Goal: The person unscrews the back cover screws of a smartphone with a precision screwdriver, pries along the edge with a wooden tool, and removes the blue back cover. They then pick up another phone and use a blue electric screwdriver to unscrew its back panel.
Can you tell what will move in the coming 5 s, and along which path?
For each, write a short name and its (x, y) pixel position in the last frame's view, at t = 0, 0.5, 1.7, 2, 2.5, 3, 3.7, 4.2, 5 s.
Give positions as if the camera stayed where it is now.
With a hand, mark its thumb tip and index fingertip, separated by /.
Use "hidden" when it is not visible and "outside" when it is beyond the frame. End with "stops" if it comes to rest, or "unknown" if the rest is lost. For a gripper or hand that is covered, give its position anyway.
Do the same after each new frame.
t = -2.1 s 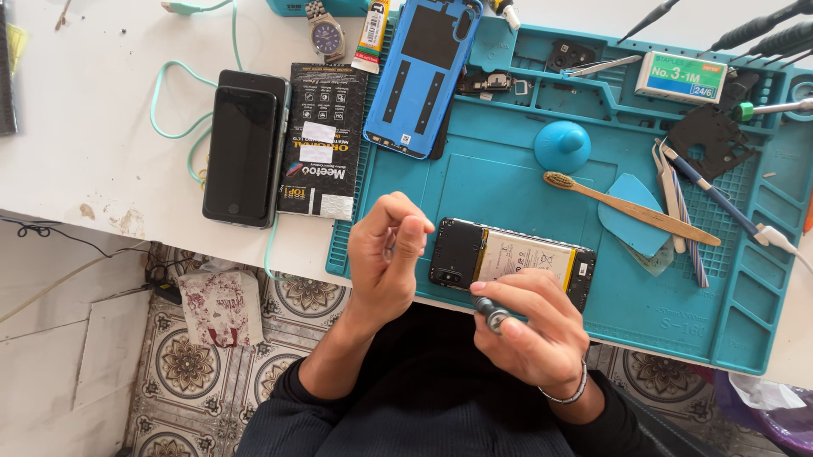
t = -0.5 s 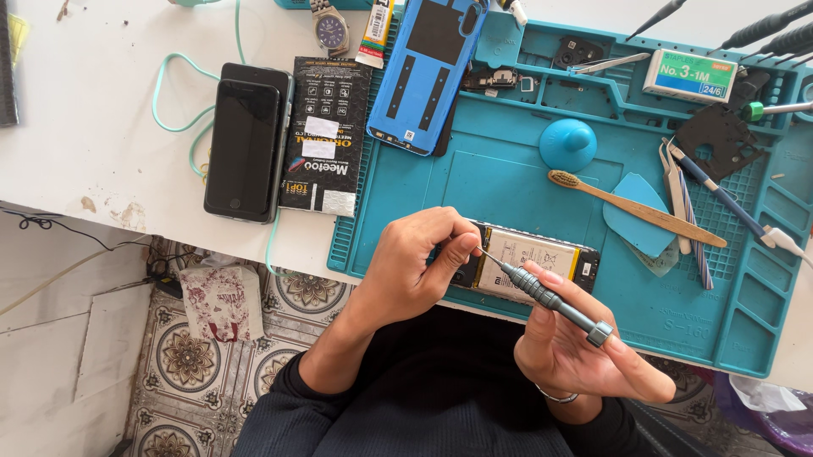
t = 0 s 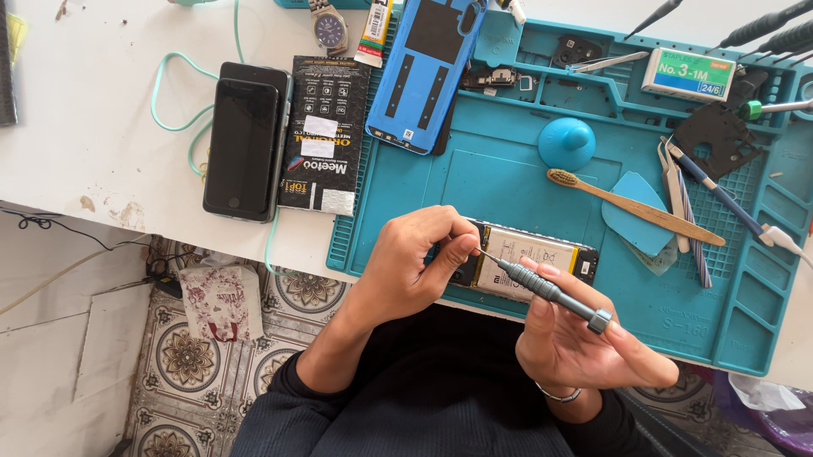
gray precision screwdriver: (549, 291) (511, 285) (486, 266) (471, 267) (472, 266) (473, 266) (471, 270) (682, 251) (721, 312)
wooden toothbrush: (636, 208) (636, 208) (636, 208) (636, 208) (636, 208) (636, 208) (636, 208) (617, 207) (653, 314)
left hand: (477, 239)/(468, 241) (446, 230)/(481, 217) (422, 219)/(473, 216) (422, 217)/(471, 217) (421, 218)/(471, 217) (419, 219)/(470, 218) (345, 215)/(405, 197) (474, 256)/(467, 231) (505, 306)/(504, 228)
right hand: (544, 292)/(612, 313) (507, 292)/(566, 304) (474, 265)/(487, 253) (460, 283)/(471, 268) (468, 272)/(476, 271) (469, 271)/(471, 264) (458, 271)/(473, 266) (646, 243)/(677, 206) (710, 318)/(693, 297)

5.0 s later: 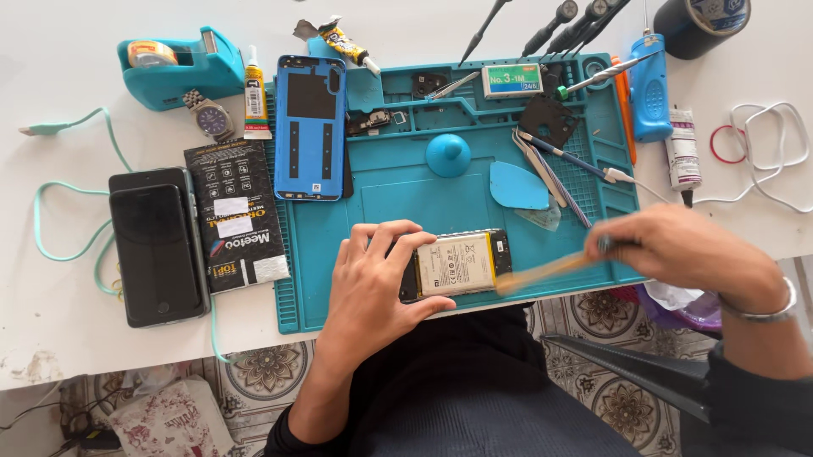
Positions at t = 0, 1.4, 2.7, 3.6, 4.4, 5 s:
gray precision screwdriver: (610, 244) (523, 245) (532, 272) (552, 246) (531, 270) (551, 235)
wooden toothbrush: (565, 264) (468, 242) (473, 284) (486, 241) (471, 288) (485, 232)
left hand: (453, 304)/(426, 237) (365, 270)/(364, 203) (363, 277)/(374, 212) (363, 277)/(377, 210) (359, 285)/(376, 214) (361, 282)/(373, 215)
right hand: (605, 251)/(588, 240) (520, 259)/(498, 252) (523, 278)/(504, 267) (548, 262)/(523, 254) (530, 266)/(512, 261) (544, 252)/(526, 246)

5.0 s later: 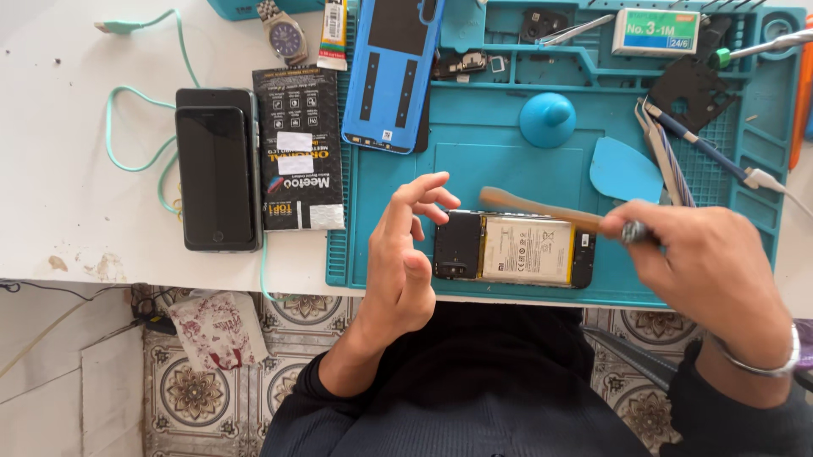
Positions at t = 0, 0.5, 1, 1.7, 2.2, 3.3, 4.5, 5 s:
gray precision screwdriver: (639, 232) (730, 245) (697, 206) (631, 225) (631, 228) (622, 187) (651, 205) (651, 205)
wooden toothbrush: (559, 213) (636, 221) (645, 169) (634, 184) (641, 184) (697, 123) stops
opened smartphone body: (513, 249) (513, 250) (506, 249) (507, 241) (500, 236) (500, 236) (502, 243) (504, 258)
blue phone back cover: (393, 70) (393, 70) (393, 70) (393, 70) (393, 70) (437, 136) (335, 142) (329, 149)
left hand: (418, 251)/(440, 176) (430, 247)/(447, 186) (495, 251)/(474, 240) (458, 232)/(472, 225) (403, 134)/(328, 69) (449, 207)/(416, 117) (352, 166)/(341, 121) (347, 178)/(329, 126)
right hand: (624, 249)/(604, 238) (694, 262)/(674, 246) (655, 188)/(668, 187) (594, 190)/(613, 192) (580, 190)/(601, 190) (588, 184)/(597, 160) (510, 290)/(525, 205) (509, 297)/(533, 219)

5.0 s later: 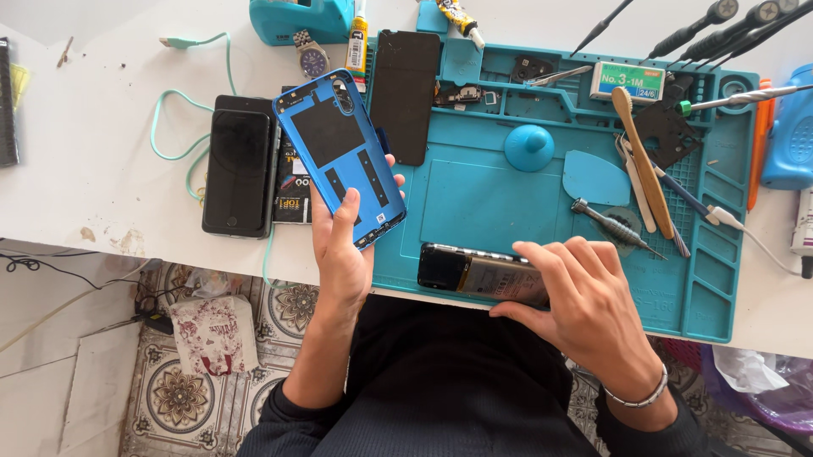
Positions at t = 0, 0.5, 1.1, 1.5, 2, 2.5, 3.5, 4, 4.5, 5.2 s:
blue phone back cover: (339, 160) (319, 169) (318, 179) (310, 179) (310, 179) (310, 179) (345, 175) (350, 174) (347, 173) (333, 197)
thin black screen panel: (404, 98) (404, 98) (404, 98) (395, 57) (400, 65) (421, 81) (418, 97) (423, 97) (432, 112) (432, 112)
left hand: (353, 189)/(343, 144) (325, 202)/(319, 152) (304, 217)/(337, 162) (298, 216)/(327, 160) (297, 216)/(326, 161) (296, 215)/(325, 159) (335, 207)/(373, 168) (341, 207)/(372, 163) (327, 212)/(370, 164) (335, 250)/(350, 174)
right hand: (494, 316)/(520, 242) (490, 301)/(520, 231) (437, 123)/(434, 115) (400, 64)/(389, 65) (452, 29)/(423, 43) (441, 139)/(425, 96) (431, 153)/(406, 147) (450, 143)/(451, 139) (499, 289)/(508, 221) (502, 317)/(496, 231)

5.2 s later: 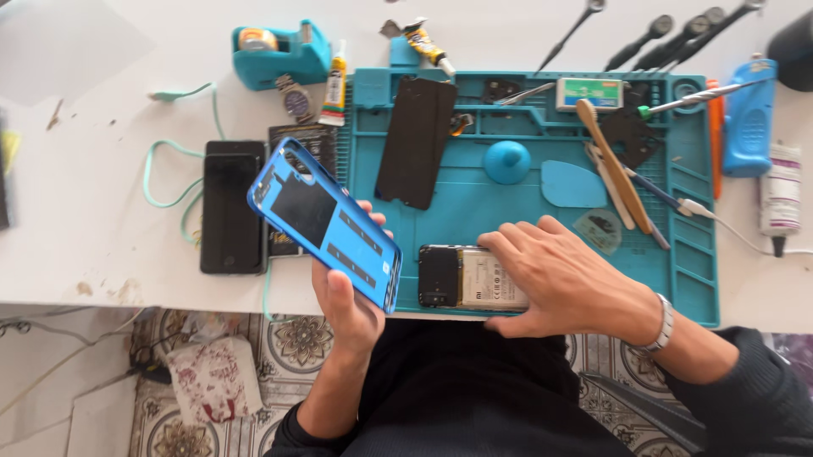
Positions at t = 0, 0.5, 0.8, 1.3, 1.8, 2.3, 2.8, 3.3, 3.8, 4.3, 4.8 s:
opened smartphone body: (485, 278) (532, 190) (528, 192) (565, 205) (544, 196) (518, 224) (518, 230) (509, 227) (436, 193) (499, 215) (493, 205)
blue phone back cover: (325, 226) (400, 229) (426, 222) (446, 225) (467, 230) (482, 242) (493, 231) (509, 226) (435, 192) (497, 213) (490, 204)
left hand: (331, 277)/(339, 202) (379, 266)/(418, 188) (417, 251)/(440, 193) (445, 267)/(453, 195) (484, 263)/(471, 202) (496, 265)/(484, 201) (483, 242)/(471, 199) (475, 243)/(472, 203) (423, 231)/(434, 226) (453, 242)/(467, 231) (413, 231)/(450, 225)
right hand: (501, 326)/(485, 243) (550, 208)/(502, 196) (544, 173)/(534, 193) (612, 158)/(543, 192) (573, 178)/(504, 172) (532, 202)/(508, 215) (524, 213)/(506, 205) (532, 214)/(528, 221) (483, 266)/(494, 205) (578, 222)/(587, 185) (565, 225)/(574, 175)

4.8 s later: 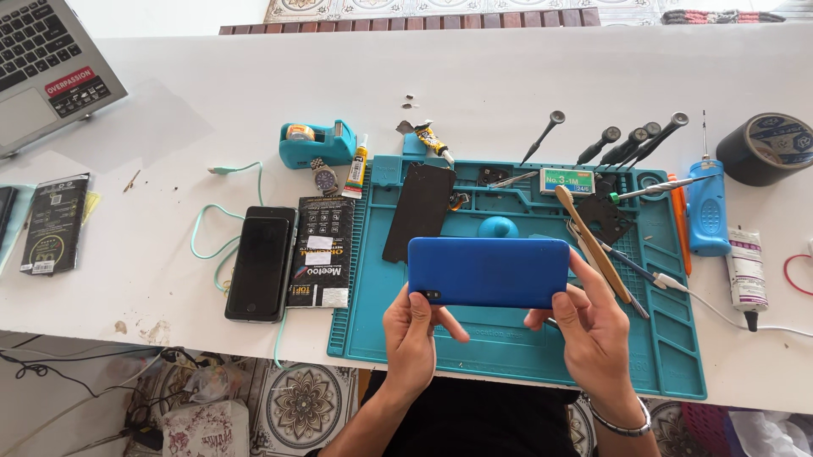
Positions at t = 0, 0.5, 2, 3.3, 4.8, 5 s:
opened smartphone body: (488, 273) (500, 282) (510, 323) (503, 283) (514, 334) (521, 332)
blue phone back cover: (488, 273) (500, 282) (510, 323) (503, 283) (514, 336) (521, 335)
left hand: (417, 294)/(451, 291) (420, 311)/(455, 290) (438, 307)/(461, 321) (427, 299)/(465, 308) (446, 311)/(467, 282) (482, 326)/(492, 320)
right hand: (558, 296)/(565, 250) (572, 295)/(559, 278) (607, 299)/(570, 322) (581, 283)/(547, 273) (564, 307)/(566, 328) (574, 306)/(569, 312)

